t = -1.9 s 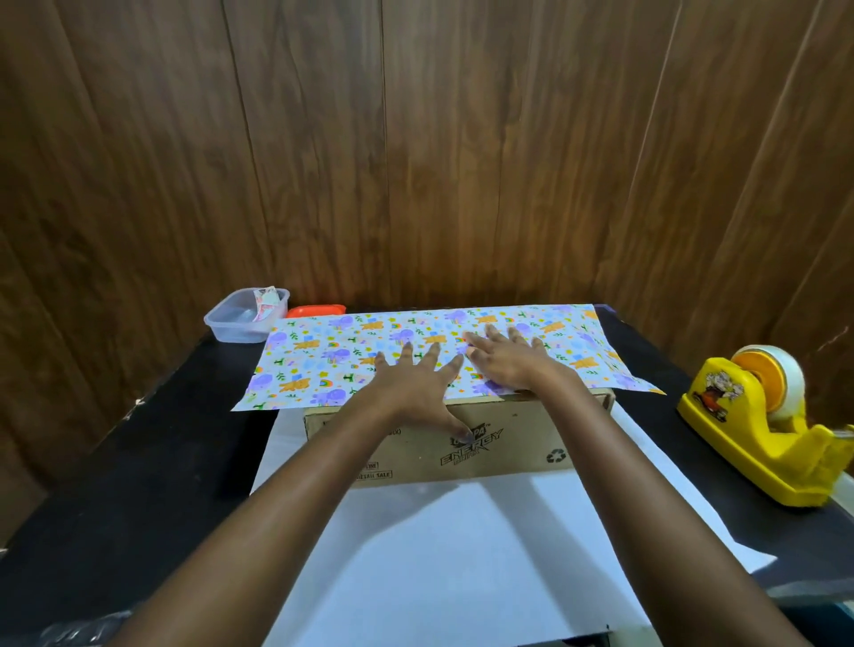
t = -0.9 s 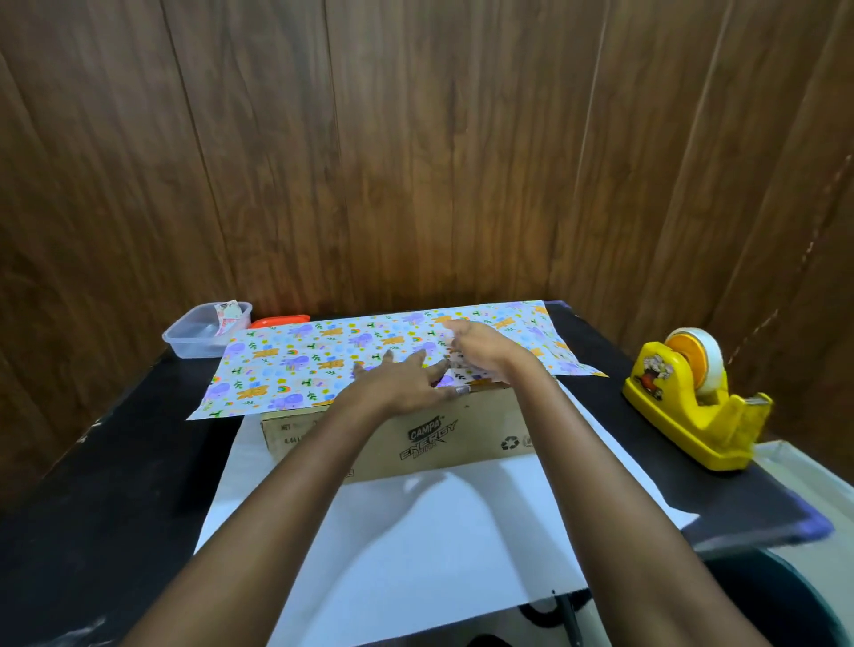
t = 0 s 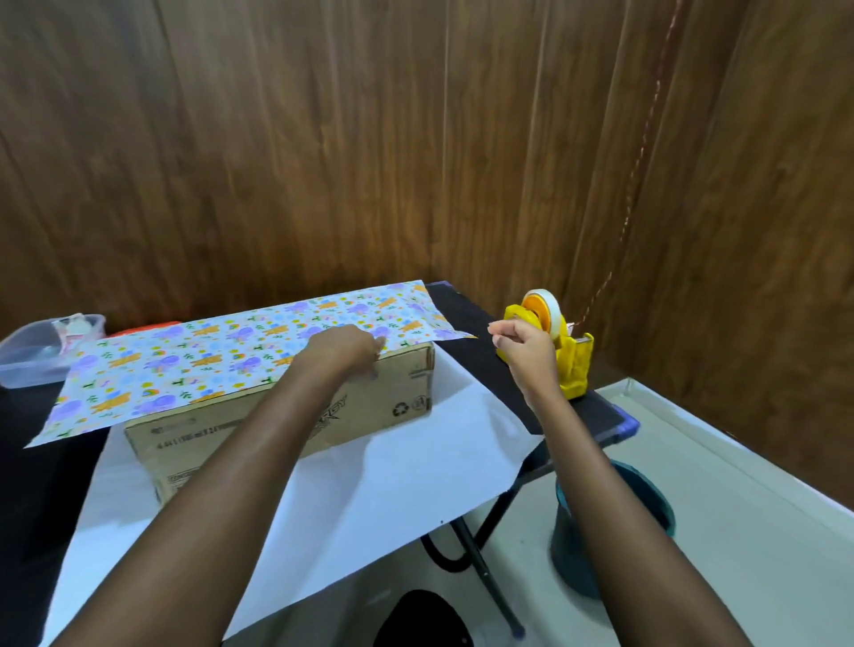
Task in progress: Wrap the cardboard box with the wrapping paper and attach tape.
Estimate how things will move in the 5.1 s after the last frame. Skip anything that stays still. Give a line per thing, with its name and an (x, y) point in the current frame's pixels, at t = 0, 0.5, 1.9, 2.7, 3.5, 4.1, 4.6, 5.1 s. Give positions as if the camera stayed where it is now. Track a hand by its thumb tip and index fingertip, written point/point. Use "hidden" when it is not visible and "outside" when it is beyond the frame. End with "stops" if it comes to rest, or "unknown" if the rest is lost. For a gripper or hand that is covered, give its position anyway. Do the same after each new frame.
yellow tape dispenser: (560, 347) (543, 347) (504, 339) stops
left hand: (371, 366)/(384, 329) (376, 366)/(388, 327) (376, 363)/(389, 326) (377, 366)/(388, 328) (381, 366)/(386, 328) (373, 370)/(375, 329) (368, 371)/(359, 331) (367, 371)/(361, 332)
right hand: (498, 340)/(490, 329) (550, 358)/(588, 341) (519, 307)/(536, 304) (529, 337)/(529, 348) (524, 343)/(518, 344) (465, 333)/(469, 340) (368, 345)/(373, 349) (368, 340)/(373, 344)

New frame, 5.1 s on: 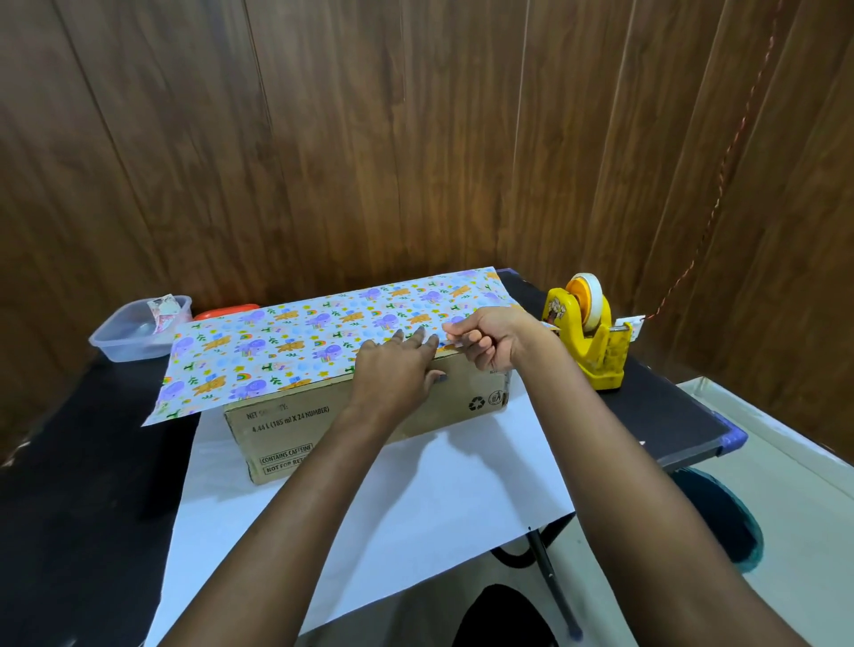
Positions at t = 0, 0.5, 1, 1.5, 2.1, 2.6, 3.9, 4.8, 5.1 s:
patterned wrapping paper: (340, 334) (342, 335) (344, 334) (342, 333) (343, 335) (357, 330) (344, 330) stops
left hand: (444, 363)/(436, 323) (441, 364)/(435, 324) (442, 364)/(435, 325) (443, 367)/(436, 328) (530, 327)/(518, 315) (602, 329)/(599, 313) (425, 375)/(404, 325) (359, 383)/(342, 336) (358, 384)/(341, 337)
right hand: (444, 331)/(452, 336) (459, 344)/(461, 348) (446, 341)/(479, 359) (462, 379)/(482, 395) (607, 312)/(620, 333) (614, 304)/(619, 311) (485, 336)/(491, 345) (385, 366)/(381, 371) (386, 365)/(402, 384)

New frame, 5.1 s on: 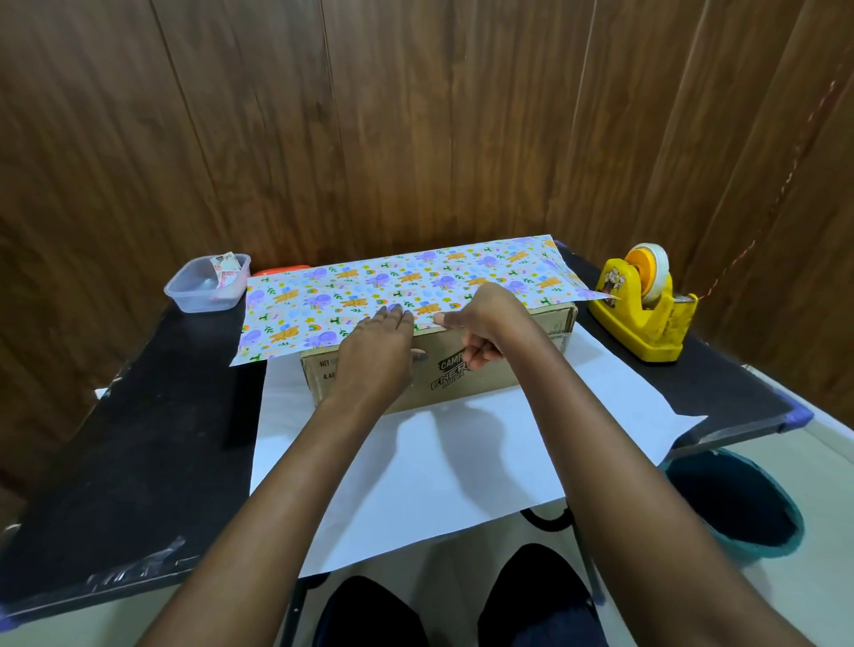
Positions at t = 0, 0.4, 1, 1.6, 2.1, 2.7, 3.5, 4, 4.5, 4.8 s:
patterned wrapping paper: (407, 288) (410, 287) (408, 290) (426, 290) (432, 288) (428, 289) (422, 291) (419, 285) (366, 291) (363, 292)
left hand: (424, 339)/(408, 294) (425, 341)/(410, 295) (557, 292)/(554, 277) (649, 295)/(644, 289) (643, 294)/(644, 283) (620, 286)/(622, 290) (587, 283)/(593, 266) (392, 360)/(393, 301) (378, 347)/(379, 299) (374, 348)/(377, 301)
right hand: (450, 323)/(467, 341) (443, 332)/(467, 345) (602, 287)/(608, 302) (663, 280)/(670, 285) (675, 301)/(669, 318) (679, 307)/(673, 310) (681, 304)/(669, 314) (430, 312)/(434, 326) (394, 320)/(393, 333) (396, 318)/(397, 333)

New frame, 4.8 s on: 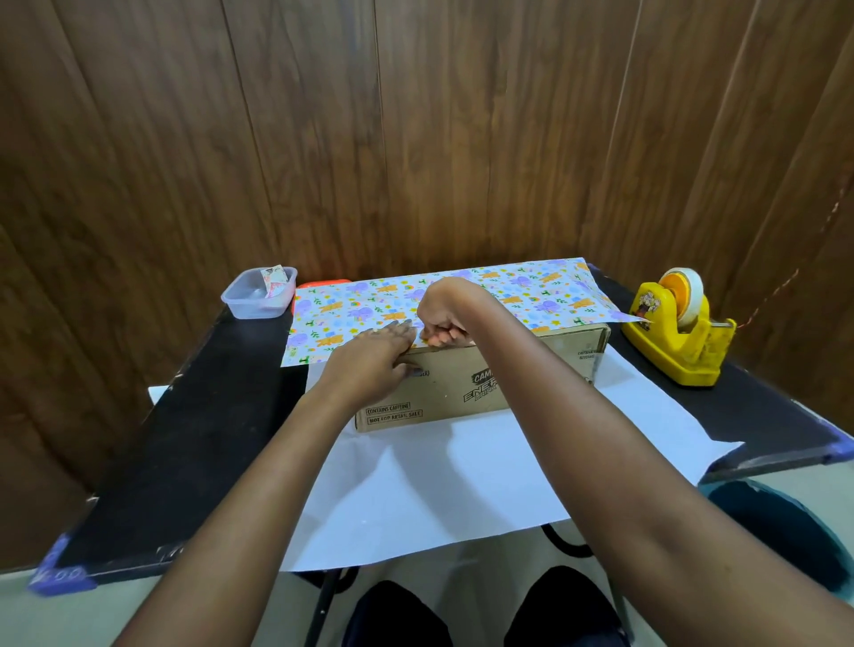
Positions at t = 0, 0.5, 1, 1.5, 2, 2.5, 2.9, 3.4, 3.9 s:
patterned wrapping paper: (407, 304) (411, 304) (416, 304) (442, 300) (445, 300) (433, 297) (429, 299) (416, 303) (437, 303)
right hand: (436, 330)/(438, 344) (428, 336)/(435, 347) (435, 339)/(444, 351) (439, 345)/(474, 376) (454, 364)/(468, 370) (441, 325)/(437, 335) (440, 325)/(432, 328) (433, 330)/(424, 339) (427, 351)/(453, 342)

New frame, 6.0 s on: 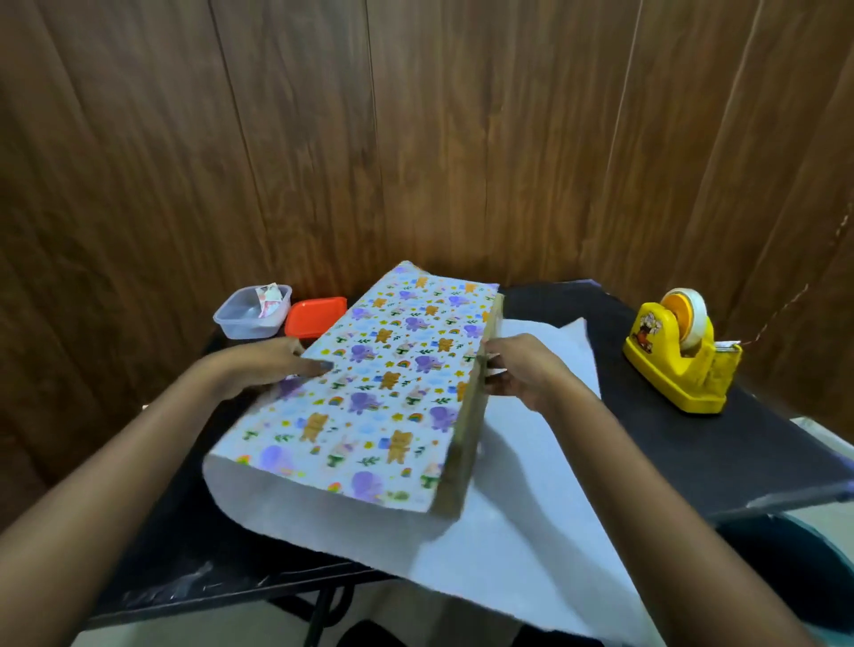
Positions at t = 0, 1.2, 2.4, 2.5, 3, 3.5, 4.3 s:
cardboard box: (470, 420) (487, 361) hidden hidden hidden hidden hidden
patterned wrapping paper: (380, 380) (399, 381) (430, 371) (424, 372) (404, 347) (423, 378) (407, 374)
left hand: (328, 366)/(317, 370) (355, 361)/(335, 330) (535, 482)/(504, 423) (538, 463)/(504, 410) (486, 382)/(470, 345) (352, 321)/(324, 302) (328, 295)/(320, 289)
right hand: (481, 346)/(476, 352) (539, 325)/(541, 315) (460, 293)/(459, 289) (449, 292)/(445, 289) (418, 288)/(416, 292) (422, 278)/(422, 282) (473, 288)/(471, 282)

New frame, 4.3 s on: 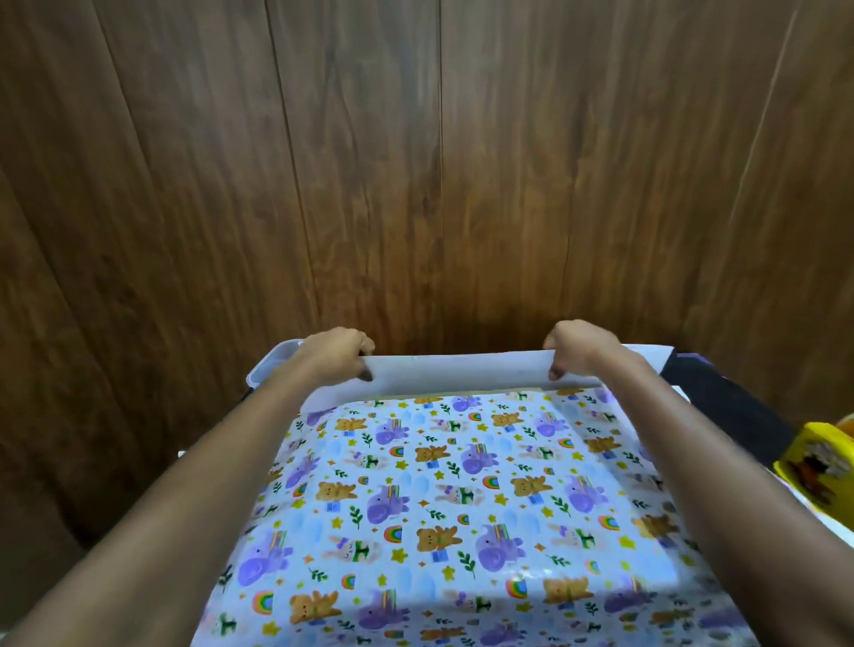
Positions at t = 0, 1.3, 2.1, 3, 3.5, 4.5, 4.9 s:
patterned wrapping paper: (460, 487) (478, 488) (486, 497) (488, 503) (492, 499) (492, 497) (494, 505)
left hand: (371, 373)/(362, 365) (352, 377)/(373, 353) (396, 386)/(407, 375) (442, 403)/(450, 379) (467, 428)/(455, 389) (427, 416)/(397, 375) (462, 425)/(446, 391)
right hand: (552, 377)/(550, 370) (634, 370)/(616, 371) (562, 377)/(551, 384) (557, 402)/(542, 403) (530, 400)/(546, 372) (492, 411)/(483, 385) (501, 426)/(486, 402)

